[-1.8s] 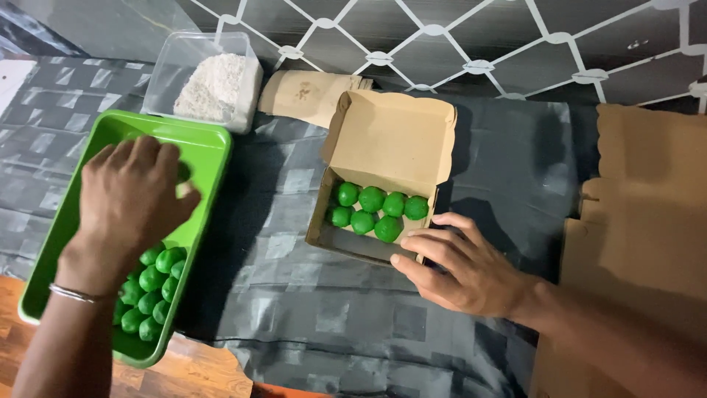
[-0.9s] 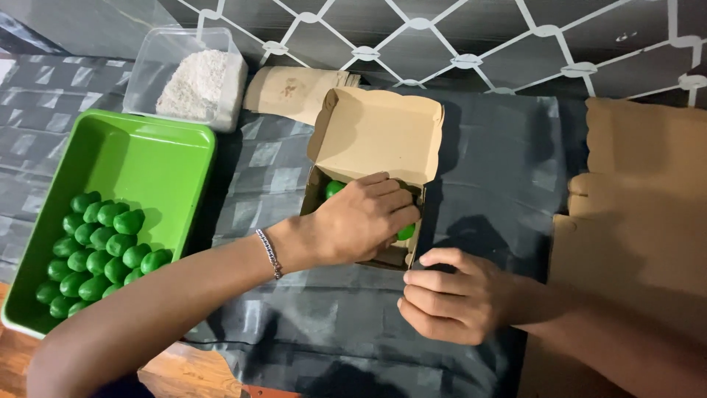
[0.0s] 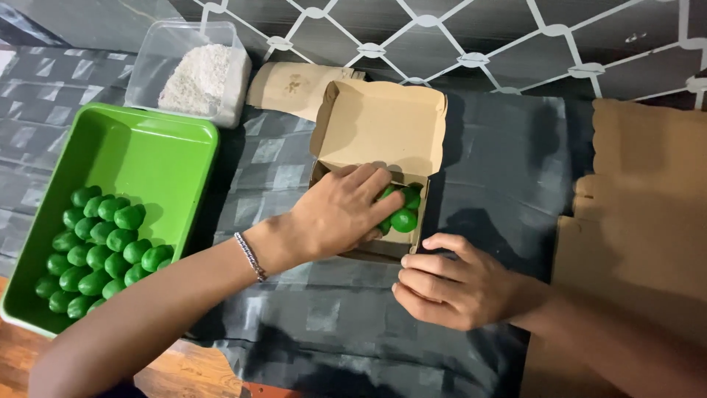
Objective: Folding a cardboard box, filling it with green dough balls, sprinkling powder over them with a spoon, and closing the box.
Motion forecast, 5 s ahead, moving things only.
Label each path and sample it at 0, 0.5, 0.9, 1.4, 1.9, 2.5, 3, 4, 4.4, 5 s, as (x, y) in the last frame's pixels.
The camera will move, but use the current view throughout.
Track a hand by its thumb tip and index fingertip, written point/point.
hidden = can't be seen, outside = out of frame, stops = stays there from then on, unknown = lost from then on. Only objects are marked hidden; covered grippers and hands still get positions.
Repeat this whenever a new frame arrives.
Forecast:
brown cardboard box: (378, 168) (378, 168) (378, 168) (378, 168) (372, 182) (316, 179) (301, 178) (281, 164) stops
metal spoon: hidden hidden hidden hidden hidden (214, 105) hidden hidden (224, 64) (235, 50)
left hand: (376, 230)/(390, 198) (304, 248)/(309, 218) (310, 271)/(300, 229) (318, 254)/(314, 229) (324, 251)/(310, 233) (269, 237)/(242, 233) (293, 251)/(240, 215) (290, 242)/(219, 199) stops
right hand: (401, 289)/(398, 288) (411, 262)/(405, 267) (390, 218)/(388, 210) (224, 140)/(207, 125) (211, 103)/(202, 95) (203, 125)/(204, 111) (218, 51)/(217, 70) (242, 13)/(241, 28) (237, 45)/(226, 57) (267, 30)/(253, 35)

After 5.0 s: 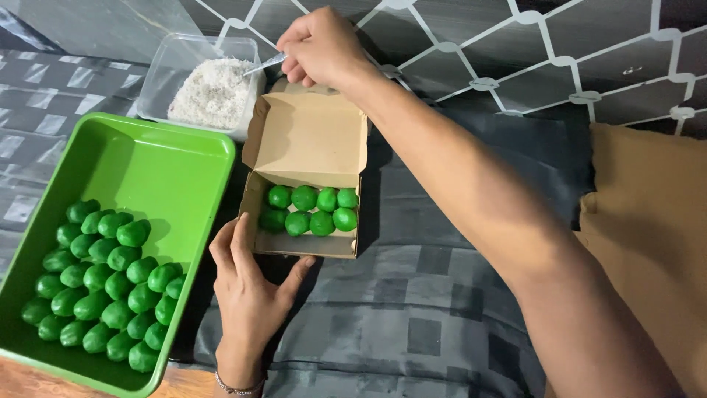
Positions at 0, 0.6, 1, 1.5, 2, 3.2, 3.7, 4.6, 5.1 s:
metal spoon: (261, 66) (258, 68) (254, 69) (272, 85) (328, 210) (299, 246) (294, 114) (254, 65) (252, 71)
left hand: (311, 259)/(243, 214) (312, 261)/(243, 216) (310, 260)/(243, 215) (254, 248)/(242, 223) (233, 250)/(213, 231) (241, 249)/(232, 233) (250, 252)/(219, 234) stops
right hand: (295, 49)/(279, 53) (296, 51)/(279, 56) (290, 49)/(278, 53) (321, 63)/(306, 61) (375, 182)/(357, 185) (340, 263)/(329, 259) (365, 106)/(345, 93) (278, 44)/(268, 56) (279, 52)/(265, 59)

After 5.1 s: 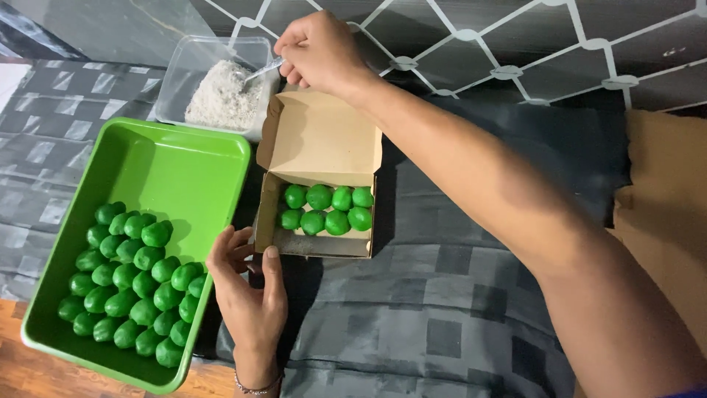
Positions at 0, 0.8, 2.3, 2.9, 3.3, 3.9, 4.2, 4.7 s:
metal spoon: (263, 71) (296, 69) (373, 261) (377, 269) (370, 245) (271, 61) (263, 74) (258, 75)
left hand: (270, 252)/(233, 231) (270, 252)/(260, 230) (262, 252)/(254, 231) stops
right hand: (289, 50)/(276, 58) (342, 43)/(329, 46) (403, 274)/(396, 273) (408, 302)/(404, 290) (426, 260)/(411, 256) (300, 56)/(297, 75) (284, 53)/(277, 80) (288, 53)/(276, 59)

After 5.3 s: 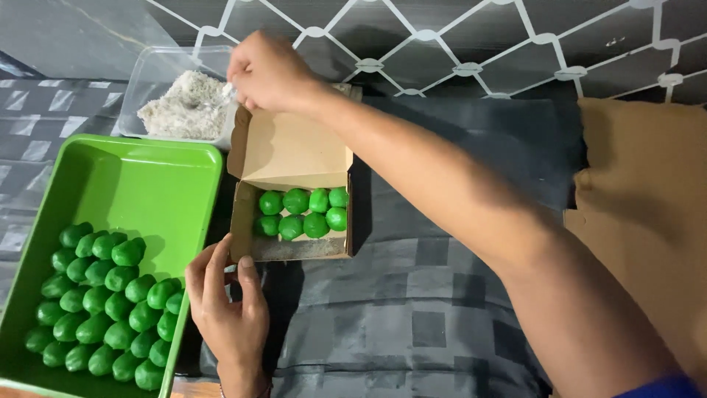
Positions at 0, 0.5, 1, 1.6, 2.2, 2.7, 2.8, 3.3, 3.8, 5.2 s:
metal spoon: (229, 90) (241, 83) (246, 84) (266, 88) (350, 201) (356, 241) (358, 248) (365, 268) (292, 270) (221, 107)
right hand: (241, 76)/(231, 89) (263, 62)/(259, 68) (272, 62)/(267, 69) (305, 63)/(297, 68) (405, 177)/(386, 176) (409, 241)/(383, 233) (411, 253)/(388, 250) (404, 301)/(389, 288) (332, 303)/(318, 285) (230, 99)/(231, 93)

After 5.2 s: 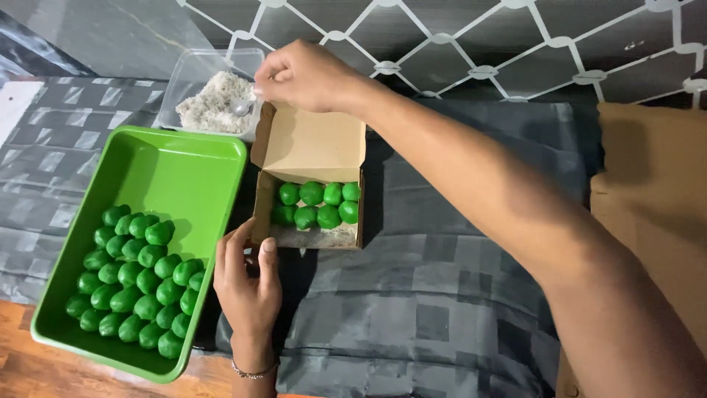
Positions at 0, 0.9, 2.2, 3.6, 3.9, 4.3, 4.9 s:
brown cardboard box: (310, 175) (379, 182) (457, 194) (461, 186) stops
left hand: (267, 243)/(254, 223) (326, 264)/(336, 245) (392, 184)/(406, 168) (404, 224)/(414, 173) (409, 219)/(418, 178) (410, 217)/(418, 183) (406, 220)/(418, 190)
right hand: (257, 94)/(258, 90) (443, 235)/(431, 238) (532, 194)/(532, 192) (509, 225)/(516, 189) stops

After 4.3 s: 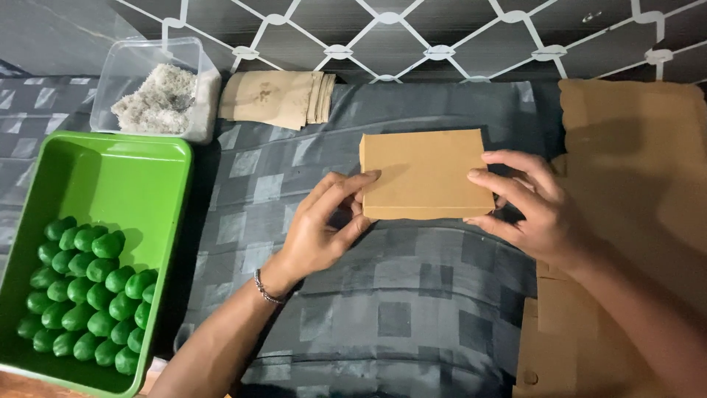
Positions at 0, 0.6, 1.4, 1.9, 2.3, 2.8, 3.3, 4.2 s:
left hand: (369, 213)/(373, 178) (366, 216)/(374, 185) (403, 212)/(396, 160) (455, 215)/(442, 140) (364, 166)/(354, 134) (370, 147)/(355, 110) (383, 184)/(357, 125) (378, 224)/(352, 128)
right hand: (471, 217)/(475, 177) (470, 216)/(473, 181) (395, 238)/(401, 152) (418, 231)/(424, 156) (489, 161)/(486, 117) (515, 128)/(488, 96) (475, 172)/(486, 104) (463, 229)/(463, 123)

